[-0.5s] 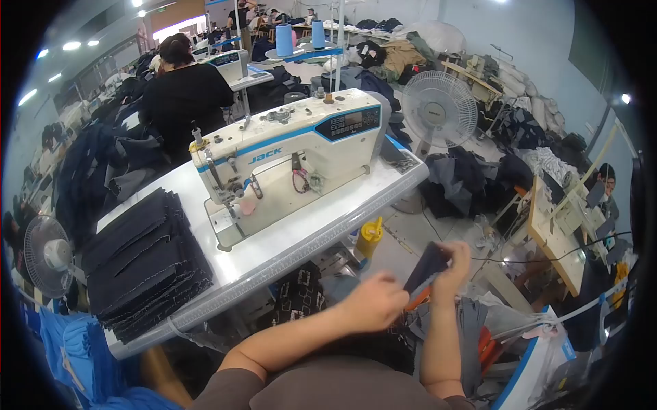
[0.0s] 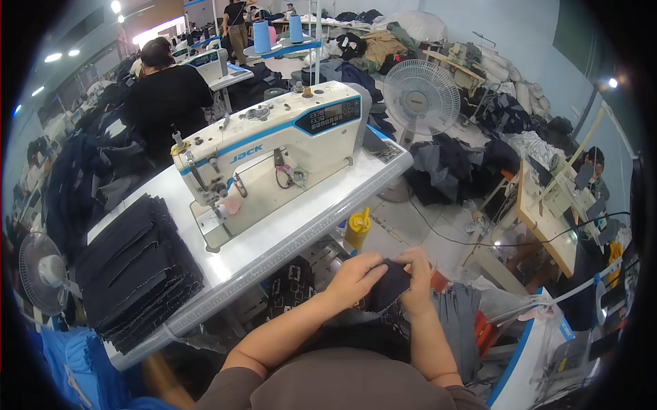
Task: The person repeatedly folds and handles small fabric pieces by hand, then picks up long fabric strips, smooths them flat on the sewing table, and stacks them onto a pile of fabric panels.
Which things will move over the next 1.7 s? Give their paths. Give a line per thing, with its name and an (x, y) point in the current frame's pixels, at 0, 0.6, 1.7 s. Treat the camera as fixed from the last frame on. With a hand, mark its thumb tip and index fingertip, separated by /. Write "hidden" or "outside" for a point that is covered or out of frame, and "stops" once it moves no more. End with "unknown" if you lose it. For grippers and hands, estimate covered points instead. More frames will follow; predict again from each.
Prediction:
small dark fabric piece: (388, 286) (385, 288) (379, 304)
left hand: (383, 269)/(380, 268) (384, 269)/(380, 267) (376, 284)/(377, 280)
right hand: (391, 270)/(398, 259) (393, 271)/(403, 263) (392, 293)/(392, 282)

